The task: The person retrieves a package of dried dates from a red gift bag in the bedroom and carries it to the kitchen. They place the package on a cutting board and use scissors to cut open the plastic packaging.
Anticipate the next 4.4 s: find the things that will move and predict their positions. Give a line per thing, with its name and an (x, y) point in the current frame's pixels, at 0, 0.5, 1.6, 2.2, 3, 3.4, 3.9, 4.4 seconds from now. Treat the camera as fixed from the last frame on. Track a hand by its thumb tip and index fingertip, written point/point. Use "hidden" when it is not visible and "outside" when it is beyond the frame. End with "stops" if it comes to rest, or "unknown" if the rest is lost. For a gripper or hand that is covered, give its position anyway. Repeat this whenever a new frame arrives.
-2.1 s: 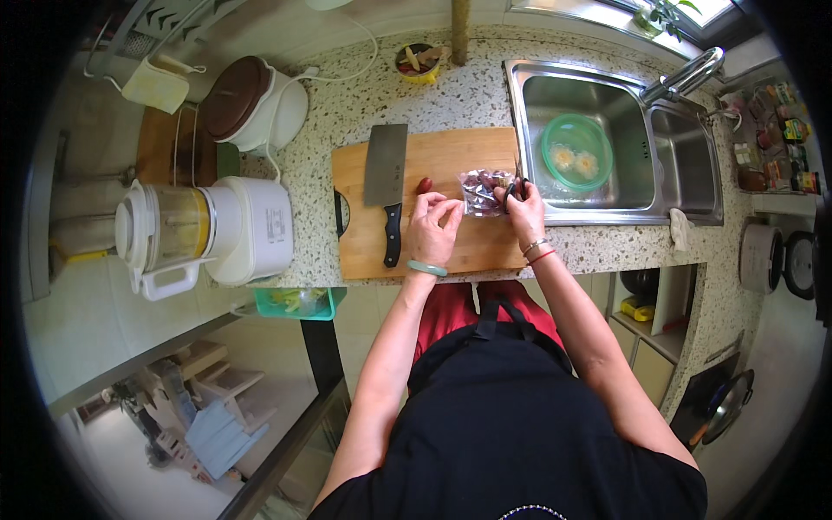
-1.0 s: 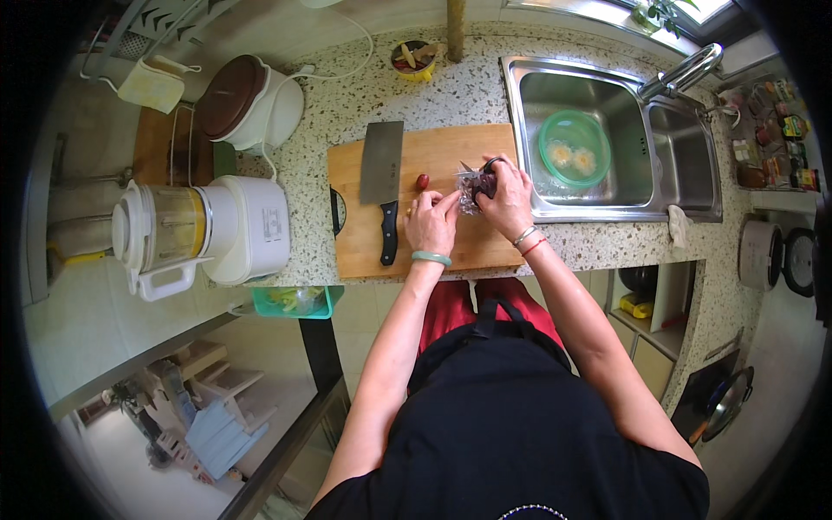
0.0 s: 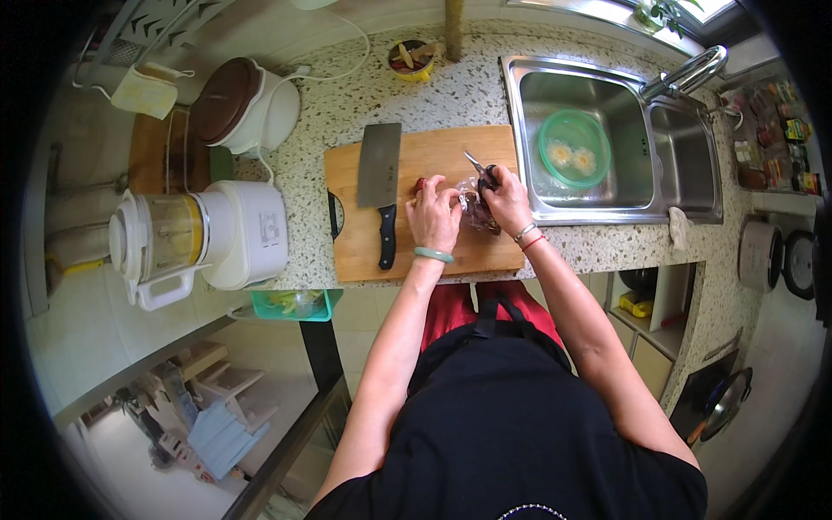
clear plastic bag of red dates: (477, 208) (486, 202) (410, 187) (425, 197) (433, 204) (443, 202) (446, 208) (456, 224)
black-handled scissors: (484, 173) (508, 173) (484, 187) (483, 175) stops
left hand: (460, 203)/(453, 196) (439, 207)/(430, 201) (382, 179)/(385, 175) (396, 190)/(400, 188) (398, 190)/(389, 176) (417, 200)/(409, 195) (417, 205)/(422, 210) (438, 229)/(431, 216)
right hand: (484, 188)/(491, 176) (498, 185)/(505, 176) (489, 194)/(497, 187) (489, 172)/(495, 170) (446, 185)/(436, 179) (454, 180)/(449, 181) (454, 189)/(453, 190) (460, 206)/(457, 203)

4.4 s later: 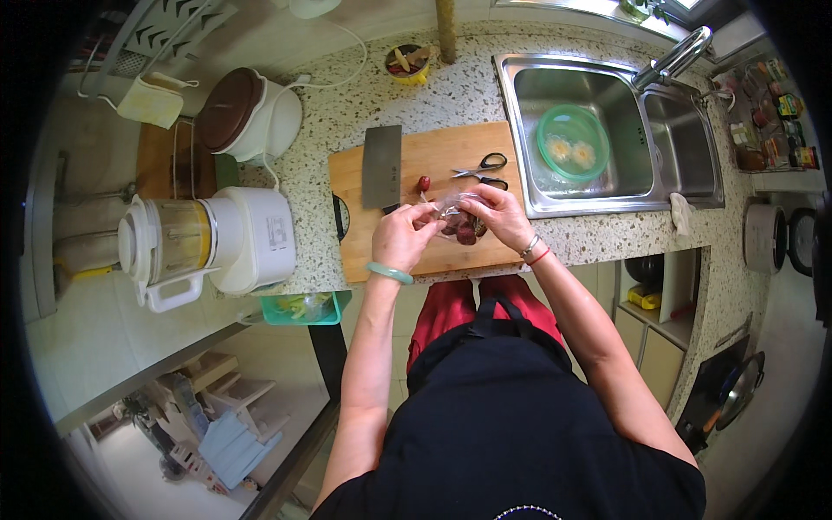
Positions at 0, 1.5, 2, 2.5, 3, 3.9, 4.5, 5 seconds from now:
clear plastic bag of red dates: (459, 220) (493, 213) (497, 207) (490, 193) (476, 200) (449, 198) (425, 192) (388, 206)
left hand: (442, 225)/(435, 213) (442, 198)/(442, 195) (448, 185)/(444, 184) (457, 183)/(459, 179) (449, 187)/(453, 181) (443, 195)/(438, 170) (449, 222)/(409, 168) (369, 209)/(371, 179)
right hand: (462, 202)/(460, 199) (498, 197)/(495, 198) (512, 189)/(505, 189) (509, 181)/(498, 176) (499, 178)/(499, 177) (472, 169)/(467, 165) (432, 168)/(442, 160) (398, 167)/(397, 158)

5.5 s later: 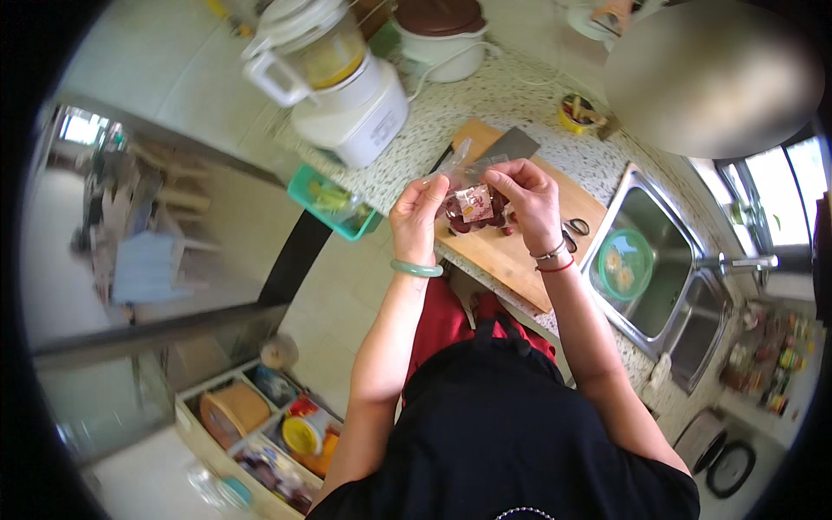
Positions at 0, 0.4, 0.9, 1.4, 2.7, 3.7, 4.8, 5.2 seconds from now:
clear plastic bag of red dates: (474, 201) (380, 286) (303, 441) (328, 513) outside outside stops
left hand: (439, 180)/(443, 178) (346, 284)/(347, 275) (288, 444)/(287, 439) outside/(322, 518) outside outside outside outside
right hand: (492, 172)/(490, 174) (379, 254)/(376, 244) (280, 428)/(280, 427) (312, 513)/(310, 509) outside (318, 519)/(312, 512) stops

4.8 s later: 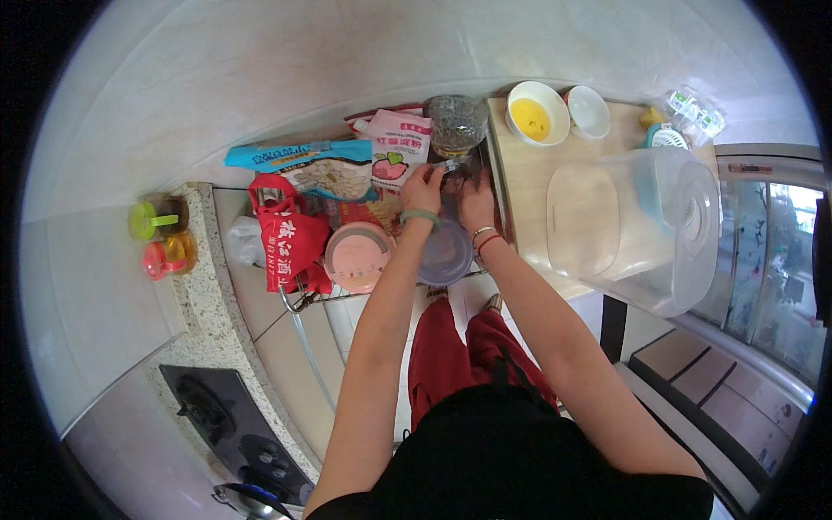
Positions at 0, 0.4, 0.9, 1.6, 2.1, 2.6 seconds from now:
left hand: (442, 170)/(428, 166) (431, 173)/(428, 164) (407, 193)/(425, 181) (543, 358)/(582, 334) (641, 453)/(647, 449) (621, 501)/(611, 506)
right hand: (464, 179)/(478, 167) (462, 178)/(470, 165) (514, 193)/(477, 180) (629, 375)/(616, 344) (623, 492)/(639, 470) outside/(591, 518)

